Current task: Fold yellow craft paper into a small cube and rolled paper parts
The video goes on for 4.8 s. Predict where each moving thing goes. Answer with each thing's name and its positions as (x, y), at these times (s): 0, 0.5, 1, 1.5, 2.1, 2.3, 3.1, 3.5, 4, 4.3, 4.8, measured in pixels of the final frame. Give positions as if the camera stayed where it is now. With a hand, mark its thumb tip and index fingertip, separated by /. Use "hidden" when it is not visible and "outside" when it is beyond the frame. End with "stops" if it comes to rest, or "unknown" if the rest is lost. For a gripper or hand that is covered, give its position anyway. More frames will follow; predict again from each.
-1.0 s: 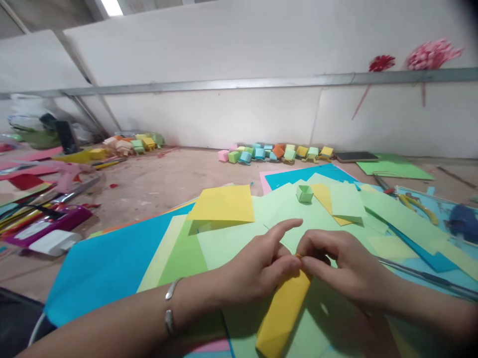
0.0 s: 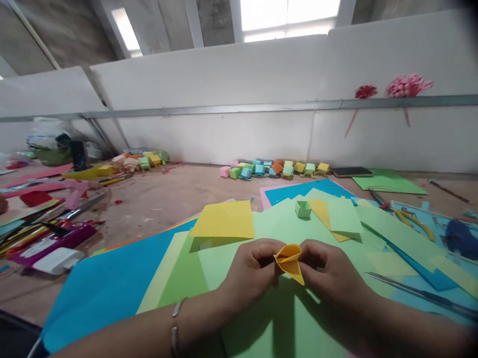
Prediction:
folded yellow paper: (289, 262) (293, 261) (299, 263) (296, 261) (297, 271) (297, 277) (296, 265) (293, 272) (293, 276) (287, 283) (295, 273)
left hand: (292, 265)/(296, 264) (272, 264)/(290, 263) (272, 260)/(284, 263) (282, 269)/(288, 276) (291, 284)/(291, 299) (298, 282)/(300, 286) (291, 282)/(295, 257) (289, 291)/(286, 264) (280, 293)/(279, 303) (279, 287)/(273, 302) (279, 292)/(275, 303)
right hand: (292, 264)/(298, 272) (324, 260)/(310, 261) (322, 265)/(310, 277) (317, 259)/(310, 275) (315, 254)/(311, 258) (312, 261)/(309, 262) (307, 237)/(303, 238) (304, 242)/(307, 255) (298, 250)/(296, 258) (296, 283)/(294, 285) (320, 279)/(303, 261)

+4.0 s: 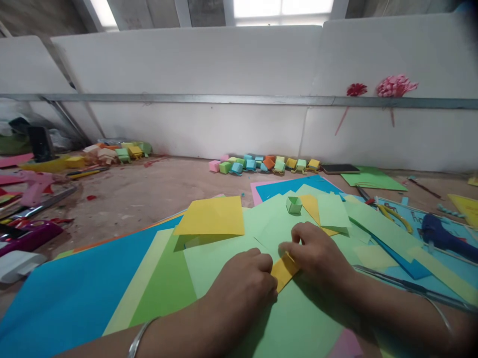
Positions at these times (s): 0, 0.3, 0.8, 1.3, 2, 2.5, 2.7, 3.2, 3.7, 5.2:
folded yellow paper: (283, 271) (277, 278) (285, 268) (289, 266) (288, 268) (287, 267) (285, 262) (277, 264) (285, 271) (288, 268)
left hand: (270, 289)/(268, 299) (270, 283)/(263, 298) (269, 288)/(264, 299) (270, 289)/(269, 296) (270, 288)/(268, 302) (279, 293)/(277, 267) (275, 284)/(277, 263) (261, 255)/(266, 259) (264, 258)/(268, 260) (308, 354)/(261, 305)
right hand: (289, 245)/(287, 253) (286, 278)/(284, 280) (309, 273)/(293, 256) (315, 305)/(290, 274) (320, 283)/(302, 258) (321, 296)/(322, 290) (313, 278)/(302, 266) (294, 256)/(289, 259) (309, 293)/(313, 300) (329, 290)/(315, 260)

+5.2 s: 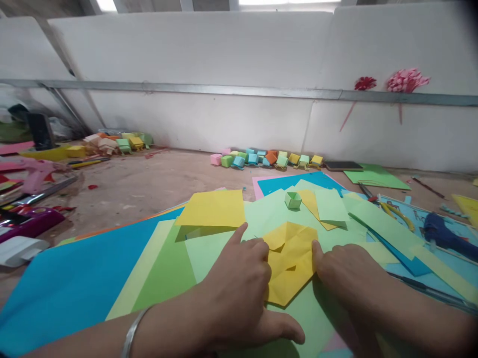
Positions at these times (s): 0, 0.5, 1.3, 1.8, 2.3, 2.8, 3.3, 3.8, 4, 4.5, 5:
folded yellow paper: (288, 262) (285, 250) (286, 249) (289, 250) (281, 254) (287, 249) (288, 263) (272, 278) (274, 274) (279, 267) (287, 267)
left hand: (307, 344)/(261, 297) (273, 273)/(265, 289) (276, 269)/(278, 272) (276, 271)/(281, 274) (252, 301)/(246, 325) (265, 269)/(273, 245) (250, 246)/(255, 261) (261, 250)/(278, 239) (259, 257)/(286, 249) (272, 281)/(269, 273) (270, 285)/(274, 264)
right hand: (328, 284)/(315, 255) (318, 248)/(319, 258) (306, 246)/(308, 254) (329, 272)/(323, 272) (329, 274)/(326, 278) (328, 273)/(330, 289) (320, 311)/(330, 324) (301, 262)/(296, 271) (304, 270)/(304, 288) (294, 269)/(295, 267) (308, 309)/(292, 286)

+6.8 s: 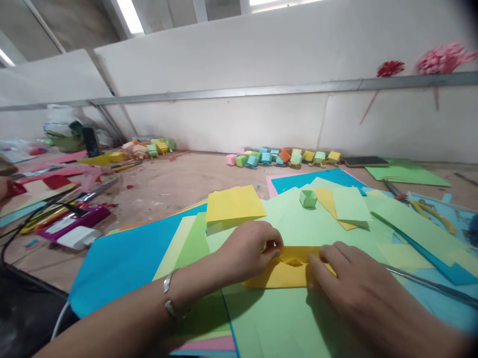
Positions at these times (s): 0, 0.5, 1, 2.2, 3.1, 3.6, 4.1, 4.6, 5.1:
folded yellow paper: (290, 268) (288, 267) (297, 284) (296, 292) (300, 283) (296, 230) (296, 270) (295, 276) (300, 286)
left hand: (274, 250)/(278, 254) (272, 249)/(279, 253) (269, 255)/(275, 266) (281, 310)/(279, 270) (281, 305)/(287, 258) (292, 223)/(287, 218) (306, 260)/(307, 248) (295, 254)/(300, 242) (288, 258)/(295, 250)
right hand: (330, 275)/(322, 284) (314, 269)/(318, 279) (323, 318)/(320, 322) (309, 266)/(294, 270) (311, 254)/(306, 252) (313, 238)/(313, 234) (304, 247)/(312, 250) (305, 248)/(302, 252) (306, 254)/(301, 251)

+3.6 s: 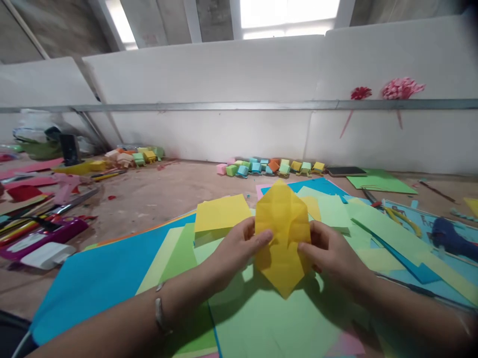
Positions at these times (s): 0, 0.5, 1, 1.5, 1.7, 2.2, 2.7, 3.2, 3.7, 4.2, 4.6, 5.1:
folded yellow paper: (283, 239) (283, 278) (282, 284) (287, 294) (283, 305) (283, 296) (282, 302) (284, 308) (285, 303) (287, 305) (291, 313) (288, 309)
left hand: (278, 231)/(275, 227) (291, 267)/(293, 256) (281, 262)/(287, 250) (275, 266)/(283, 258) (280, 269)/(278, 270) (271, 250)/(276, 251) (272, 252)/(281, 250) (275, 257)/(280, 265) (270, 239)/(260, 225) (275, 260)/(277, 240) (278, 271)/(292, 270) (276, 267)/(282, 262)
right hand: (298, 245)/(299, 242) (291, 255)/(298, 257) (292, 256)/(289, 260) (293, 262)/(288, 259) (290, 270)/(286, 268) (292, 264)/(289, 257) (288, 263)/(288, 276) (288, 264)/(289, 278) (291, 265)/(288, 275) (285, 274)/(289, 277) (287, 271)/(289, 273) (286, 276)/(281, 285)

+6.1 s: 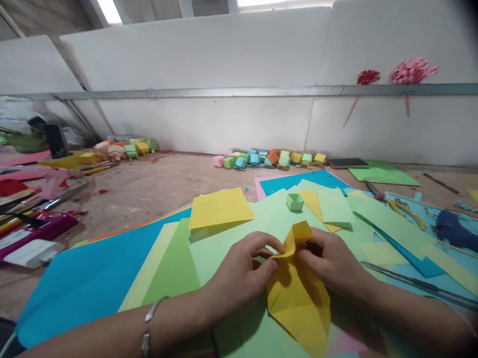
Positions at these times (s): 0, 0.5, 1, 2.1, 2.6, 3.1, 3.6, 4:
folded yellow paper: (298, 288) (300, 291) (305, 297) (312, 297) (311, 306) (283, 296) (287, 292) (289, 303)
left hand: (279, 262)/(283, 259) (279, 248)/(283, 251) (280, 265)/(284, 264) (292, 276)/(284, 264) (303, 295)/(290, 270) (279, 269)/(268, 271) (278, 257)/(274, 267) (277, 261)/(274, 266)
right hand: (299, 249)/(294, 254) (293, 250)/(291, 254) (293, 264)/(292, 267) (297, 261)/(291, 262) (304, 261)/(293, 246) (311, 243)/(298, 245) (299, 256)/(293, 258) (299, 266)/(293, 264)

